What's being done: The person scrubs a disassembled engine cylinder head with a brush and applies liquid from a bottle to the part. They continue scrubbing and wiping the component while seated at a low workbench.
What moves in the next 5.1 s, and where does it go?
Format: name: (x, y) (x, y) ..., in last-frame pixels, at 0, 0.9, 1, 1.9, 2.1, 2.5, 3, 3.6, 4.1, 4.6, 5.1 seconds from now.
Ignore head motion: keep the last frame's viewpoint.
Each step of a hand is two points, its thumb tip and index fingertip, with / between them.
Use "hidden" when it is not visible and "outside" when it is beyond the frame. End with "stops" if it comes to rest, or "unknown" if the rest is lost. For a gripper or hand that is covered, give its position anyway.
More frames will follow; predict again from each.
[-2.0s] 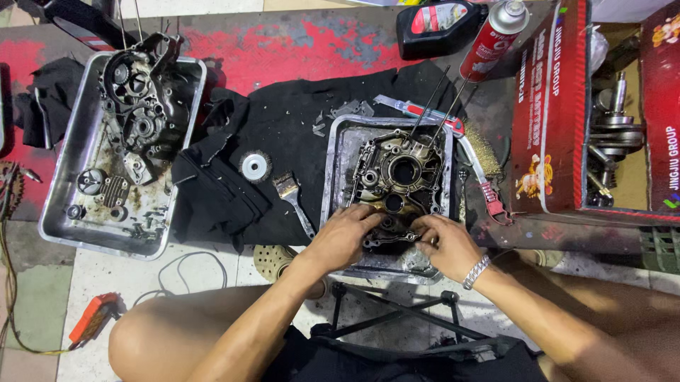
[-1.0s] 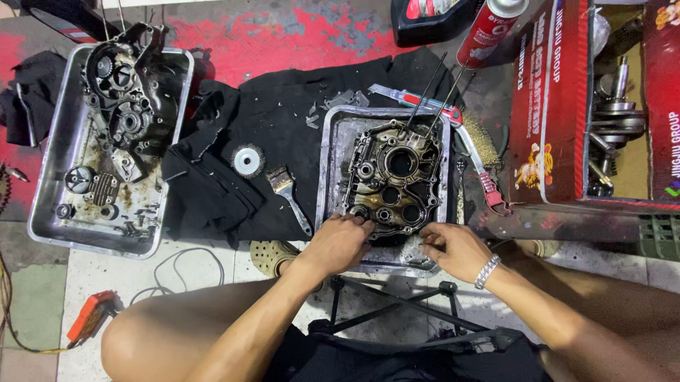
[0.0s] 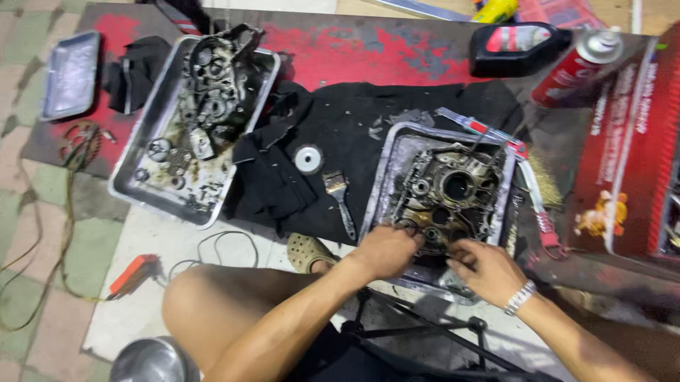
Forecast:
dark oily engine crankcase half: (446, 199) (452, 203) (450, 202) (449, 210) (451, 213) (436, 186) (466, 212) (469, 223) (463, 223) (480, 201) (463, 214)
left hand: (405, 255)/(414, 242) (405, 220)/(397, 208) (405, 216)/(396, 207) (416, 224)/(399, 209) (421, 221)/(403, 215) (420, 192)/(402, 172) (463, 258)/(467, 245) (409, 222)/(398, 217) (408, 217)/(403, 210) (412, 201)/(407, 195) (404, 211)/(403, 207)
right hand: (450, 265)/(453, 250) (493, 265)/(500, 257) (491, 270)/(497, 260) (481, 272)/(495, 265) (482, 276)/(496, 270) (485, 269)/(499, 261) (497, 239)/(494, 248) (500, 253)/(510, 256) (493, 255)/(516, 253) (512, 240)/(517, 240) (495, 241)/(506, 249)

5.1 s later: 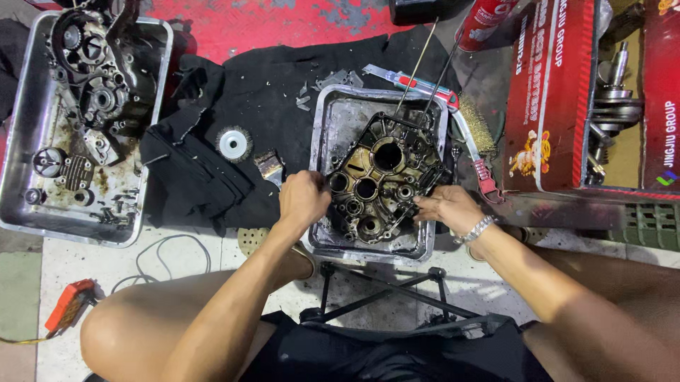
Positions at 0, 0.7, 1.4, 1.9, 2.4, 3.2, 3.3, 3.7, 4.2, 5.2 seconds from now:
green and white toothbrush: (445, 197) (445, 197) (365, 263) (370, 268) (378, 240) (361, 279) (365, 278) (336, 253) (337, 264) (305, 252)
left hand: (325, 188)/(324, 184) (323, 188)/(322, 181) (318, 188)/(312, 180) (317, 187)/(310, 180) (322, 186)/(315, 179) (322, 185)/(314, 177) (323, 184)/(315, 174) (321, 182)/(314, 174) (320, 184)/(314, 177) (325, 182)/(319, 173)
right hand: (417, 197)/(429, 203) (445, 206)/(470, 201) (399, 254)/(401, 232) (416, 248)/(408, 231) (424, 225)/(415, 210) (413, 254)/(401, 239) (415, 260)/(406, 245) (381, 238)/(373, 220) (377, 248)/(372, 230) (371, 239)/(364, 222)

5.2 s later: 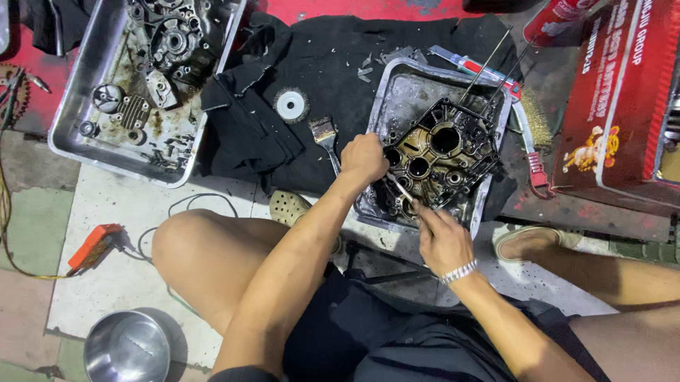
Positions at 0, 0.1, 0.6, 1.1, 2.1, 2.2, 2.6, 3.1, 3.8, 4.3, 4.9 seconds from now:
green and white toothbrush: (410, 198) (411, 196) (423, 212) (421, 204) (418, 198) (424, 202) (428, 207) (418, 200) (421, 220) (420, 214) (427, 233)
right hand: (422, 222)/(417, 205) (421, 219)/(415, 199) (432, 232)/(426, 214) (432, 225)/(424, 207) (432, 218)/(424, 200) (438, 224)/(428, 204) (440, 229)/(431, 209) (432, 224)/(425, 205) (427, 239)/(424, 220) (432, 237)/(427, 216) (441, 259)/(434, 240)

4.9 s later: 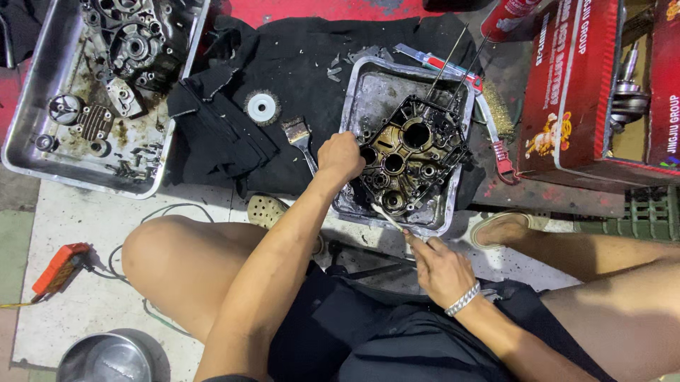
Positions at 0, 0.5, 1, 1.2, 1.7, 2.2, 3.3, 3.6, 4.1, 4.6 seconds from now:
green and white toothbrush: (402, 228) (402, 229) (399, 227) (404, 233) (398, 223) (398, 223) (396, 196) (404, 207) (400, 202) (453, 168)
right hand: (417, 252)/(409, 234) (417, 257)/(406, 233) (417, 257)/(407, 233) (420, 257)/(410, 233) (415, 248)/(406, 228) (409, 242)/(405, 225) (407, 220)/(400, 199) (415, 230)/(408, 211) (412, 225)/(405, 204) (457, 190)/(453, 169)

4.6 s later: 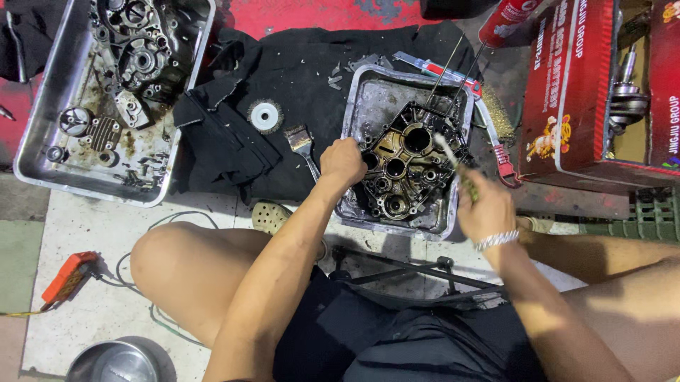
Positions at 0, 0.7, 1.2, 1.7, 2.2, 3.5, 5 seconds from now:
dark oily engine crankcase half: (411, 159) (414, 159) (418, 159) (414, 159) (414, 160) (412, 170) (411, 173)
green and white toothbrush: (457, 166) (460, 148) (467, 150) (472, 149) (474, 159) (456, 165) (473, 184)
right hand: (462, 187)/(457, 166) (469, 170)/(465, 151) (475, 171)/(473, 153) (479, 175)/(475, 156) (482, 182)/(480, 163) (468, 185)/(462, 166) (486, 209)/(483, 190)

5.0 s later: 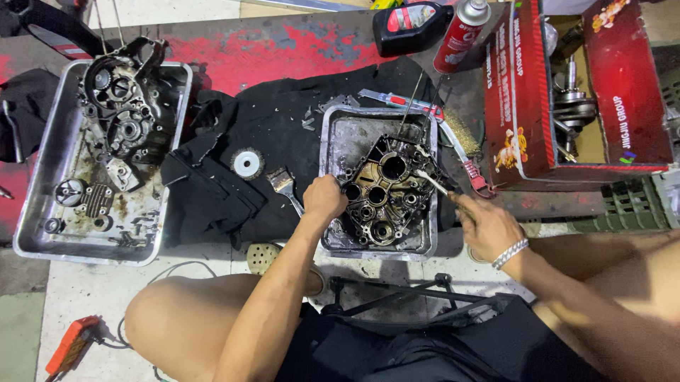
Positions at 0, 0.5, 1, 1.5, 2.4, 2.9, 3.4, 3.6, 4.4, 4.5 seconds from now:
dark oily engine crankcase half: (390, 189) (391, 190) (391, 188) (403, 155) (396, 149) (397, 146) (391, 139) (398, 129) stops
green and white toothbrush: (446, 192) (451, 182) (466, 164) (429, 136) (410, 132) (405, 132) (410, 125) (415, 116) stops
left hand: (337, 196)/(334, 189) (339, 198)/(335, 193) (339, 193)/(334, 190) (392, 149)/(388, 138) (393, 140)/(393, 141) (396, 144)/(395, 139) (401, 153)/(397, 147) (405, 144)/(400, 140) (366, 131)/(383, 124) (365, 129)/(383, 123)
right hand: (462, 214)/(456, 197) (465, 205)/(456, 187) (474, 179)/(476, 161) (438, 152)/(441, 146) (423, 147)/(426, 141) (420, 147)/(423, 141) (423, 139)/(426, 133) (428, 132)/(432, 126) stops

